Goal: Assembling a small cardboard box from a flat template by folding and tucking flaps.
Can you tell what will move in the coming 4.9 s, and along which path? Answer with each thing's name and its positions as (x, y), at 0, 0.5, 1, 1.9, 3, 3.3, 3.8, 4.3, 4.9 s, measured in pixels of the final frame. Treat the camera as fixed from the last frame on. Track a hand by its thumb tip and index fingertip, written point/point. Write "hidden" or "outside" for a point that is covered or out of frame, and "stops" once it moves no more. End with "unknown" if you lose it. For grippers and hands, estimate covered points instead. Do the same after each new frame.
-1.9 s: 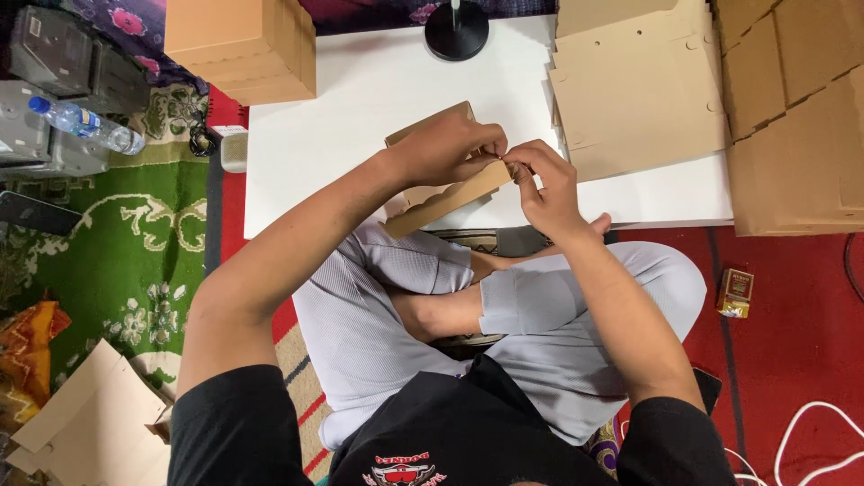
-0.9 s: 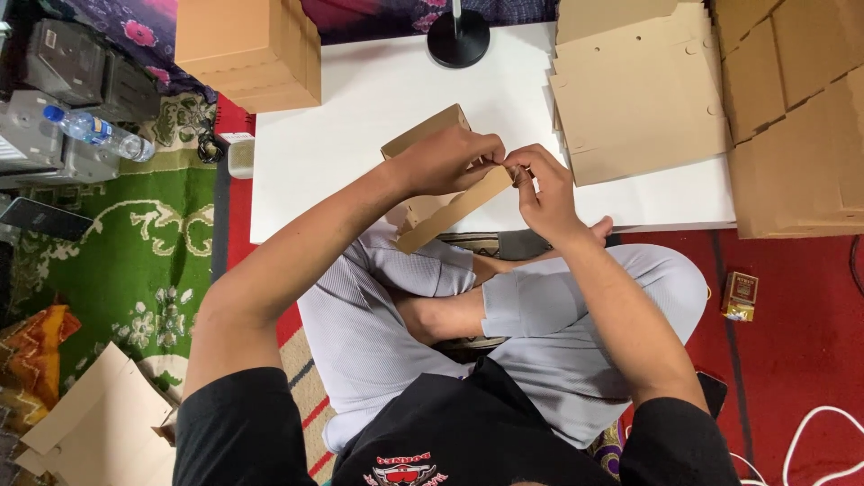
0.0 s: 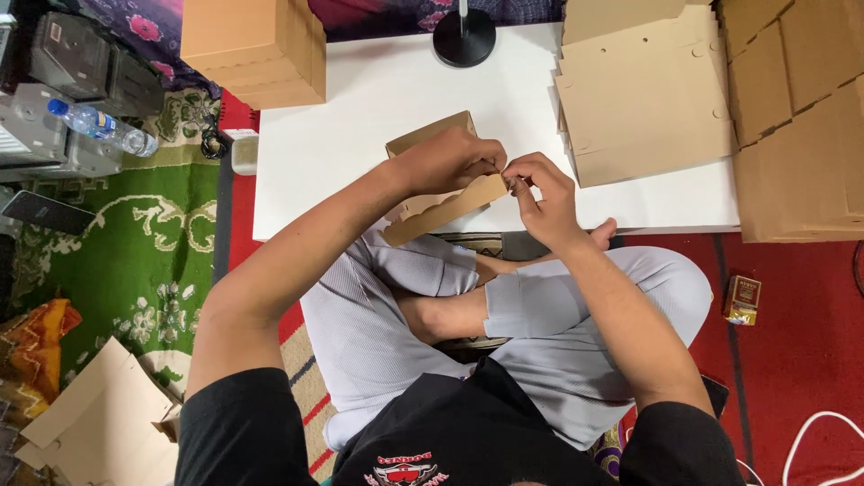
small brown cardboard box with scalloped lid: (443, 184) (443, 184) (443, 184) (446, 185) (445, 187) (446, 186) (450, 169) (433, 140) (487, 132)
left hand: (489, 172)/(490, 174) (488, 170)/(485, 174) (492, 172)/(494, 170) (497, 176)/(503, 172) (494, 179)/(513, 177) (495, 177)/(513, 178) (484, 132)/(496, 127) (442, 64)/(454, 50) (438, 70)/(448, 52)
right hand: (515, 172)/(505, 174) (514, 173)/(506, 173) (512, 173)/(508, 172) (511, 175)/(514, 177) (510, 178)/(517, 169) (511, 174)/(525, 160) (531, 159)/(536, 145) (523, 185)/(515, 136) (520, 167)/(533, 156)

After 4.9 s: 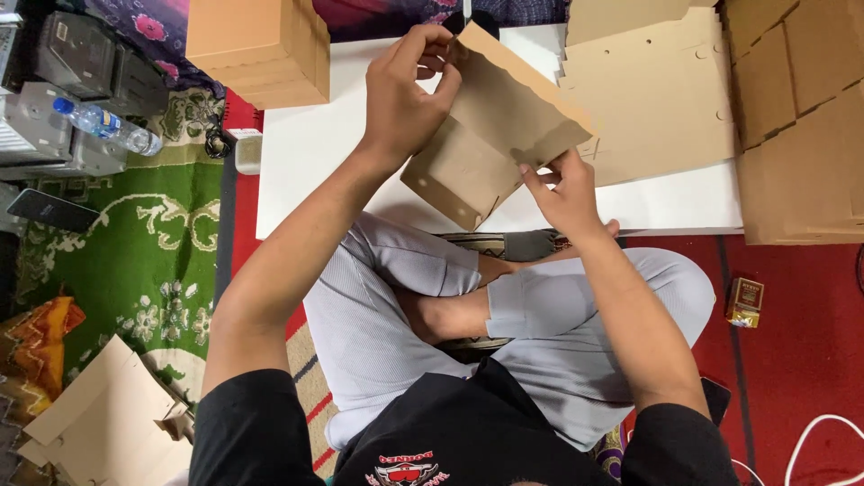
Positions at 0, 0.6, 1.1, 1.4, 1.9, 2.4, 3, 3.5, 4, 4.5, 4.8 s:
small brown cardboard box with scalloped lid: (491, 132) (495, 145) (512, 148) (503, 164) (527, 178) (521, 175) (519, 175) (516, 171) (510, 168) (493, 153) (488, 139)
left hand: (443, 70)/(454, 52) (430, 92)/(434, 79) (457, 112)/(449, 101) (472, 142)/(471, 130) (504, 174)/(506, 163) (514, 169)/(501, 146) (505, 164)/(496, 141) (494, 161)/(487, 135) (475, 157)/(481, 124) (438, 127)/(440, 97) (426, 98)/(427, 67)
right hand: (523, 168)/(536, 156) (539, 171)/(546, 161) (570, 149)/(628, 107) (529, 172)/(531, 153) (507, 164)/(516, 145) (517, 163)/(520, 154) (512, 178)/(501, 169) (490, 187)/(489, 160) (474, 200)/(479, 154) (532, 147)/(538, 123) (562, 125)/(605, 92)

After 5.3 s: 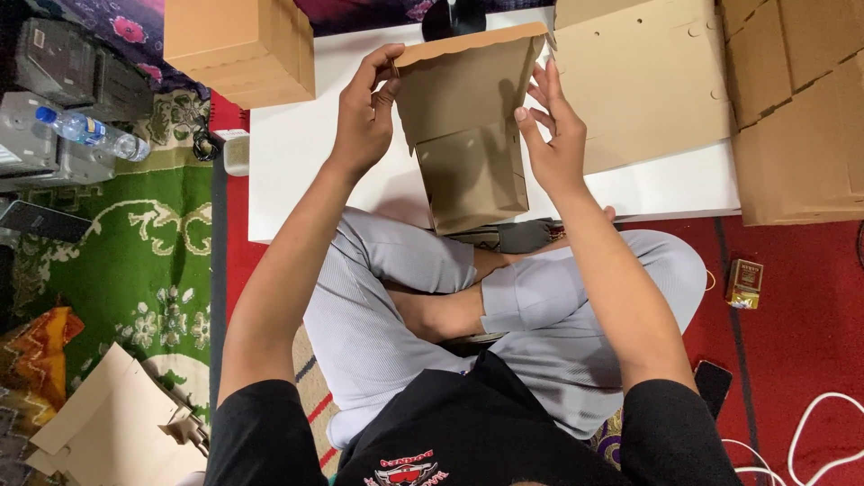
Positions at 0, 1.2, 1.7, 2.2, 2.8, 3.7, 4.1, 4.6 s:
small brown cardboard box with scalloped lid: (467, 131) (463, 111) (461, 130) (460, 132) (455, 129) (453, 131) (440, 156) (424, 155)
left hand: (392, 81)/(401, 50) (489, 117)/(477, 108) (489, 182)/(485, 159) (492, 218)/(496, 208) (514, 229)/(496, 226) (497, 215)/(484, 222) (493, 195)/(489, 192) (454, 184)/(456, 188)
right hand: (520, 112)/(554, 64) (513, 109)/(540, 93) (498, 124)/(529, 102) (499, 118)/(530, 102) (504, 110)/(519, 100) (509, 128)/(535, 70) (484, 149)/(469, 123) (458, 171)/(444, 153)

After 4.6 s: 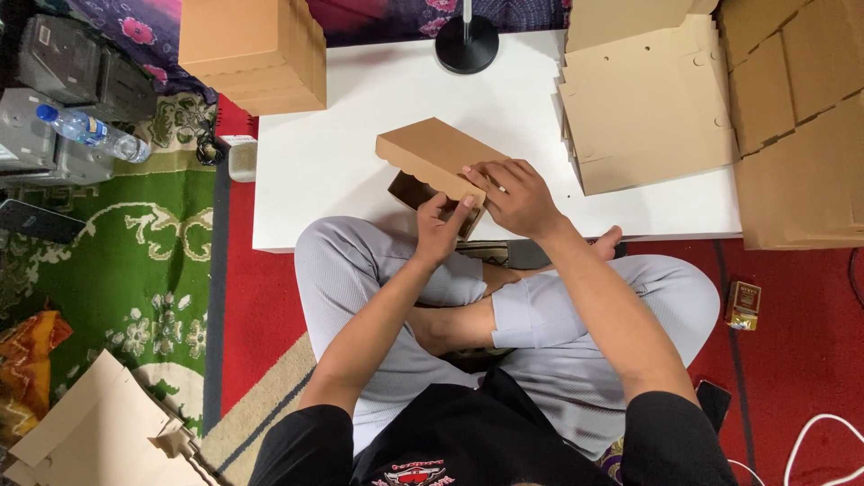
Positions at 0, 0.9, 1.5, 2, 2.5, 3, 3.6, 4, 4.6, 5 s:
small brown cardboard box with scalloped lid: (440, 170) (437, 151) (434, 156) stops
left hand: (469, 199)/(470, 203) (455, 186)/(452, 184) (468, 193)/(467, 192) (468, 193)/(469, 193) (469, 194)/(471, 195) (467, 194)/(469, 196) (471, 195)/(471, 195) (470, 195)/(471, 195) (463, 193)/(463, 189) (461, 193)/(464, 189)
right hand: (475, 187)/(462, 169) (478, 188)/(478, 185) (476, 188)/(479, 192) (477, 188)/(477, 191) (477, 189)/(479, 190) (476, 189)/(478, 189) (478, 188)/(480, 188) (477, 188)/(479, 188) (478, 188)/(473, 185) (474, 194)/(470, 190)

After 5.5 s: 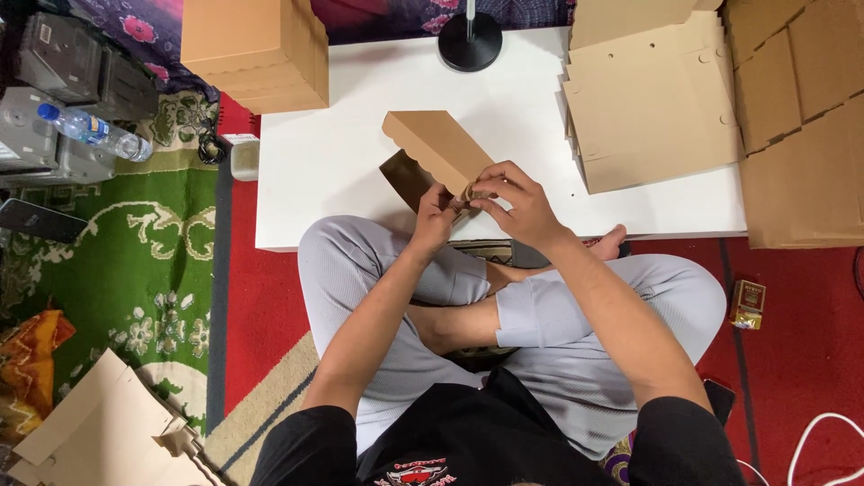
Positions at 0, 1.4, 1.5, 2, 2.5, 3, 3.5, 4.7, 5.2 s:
small brown cardboard box with scalloped lid: (433, 161) (427, 170) (428, 170) (428, 171) (433, 169) (438, 167) (478, 173) (469, 182) (469, 185)
left hand: (458, 195)/(464, 187) (458, 191)/(469, 186) (455, 194)/(470, 187) (461, 200)/(465, 180) (460, 198)/(463, 186) (469, 197)/(482, 182) (448, 189)/(452, 184) (411, 166)/(407, 158) (410, 166)/(411, 168)
right hand: (473, 196)/(471, 188) (471, 201)/(468, 193) (472, 200)/(468, 193) (471, 200)/(470, 195) (470, 201)/(474, 199) (488, 184)/(492, 182) (546, 141)/(548, 141) (533, 155)/(533, 164) (535, 159)/(536, 174)

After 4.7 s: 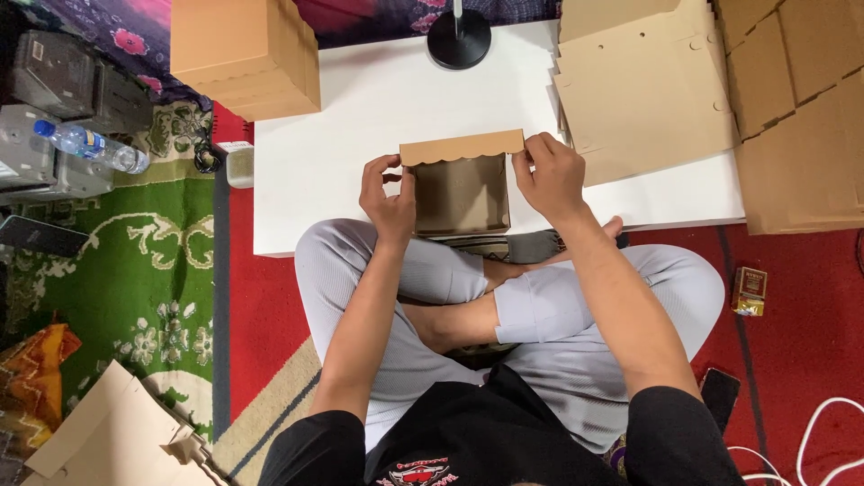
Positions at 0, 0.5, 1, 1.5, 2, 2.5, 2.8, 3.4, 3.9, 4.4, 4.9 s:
small brown cardboard box with scalloped lid: (460, 180) (461, 182) (457, 165) (458, 149) (461, 141) (457, 137) (457, 137) (458, 139) (458, 139) (455, 139) (450, 138)
left hand: (402, 166)/(397, 158) (401, 166)/(401, 168) (404, 170)/(400, 167) (408, 182)/(406, 146) (411, 172)/(416, 138) (417, 168)/(407, 147) (426, 173)/(411, 155) (429, 178)/(416, 157) (427, 174)/(416, 156) (426, 175)/(412, 155) (417, 168)/(407, 152)
right hand: (524, 149)/(524, 158) (526, 154)/(528, 168) (518, 163)/(520, 166) (515, 164)/(521, 149) (519, 163)/(502, 133) (514, 159)/(500, 138) (499, 160)/(507, 137) (498, 165)/(504, 152) (498, 166)/(503, 152) (493, 167)/(501, 151) (491, 169)/(499, 151)

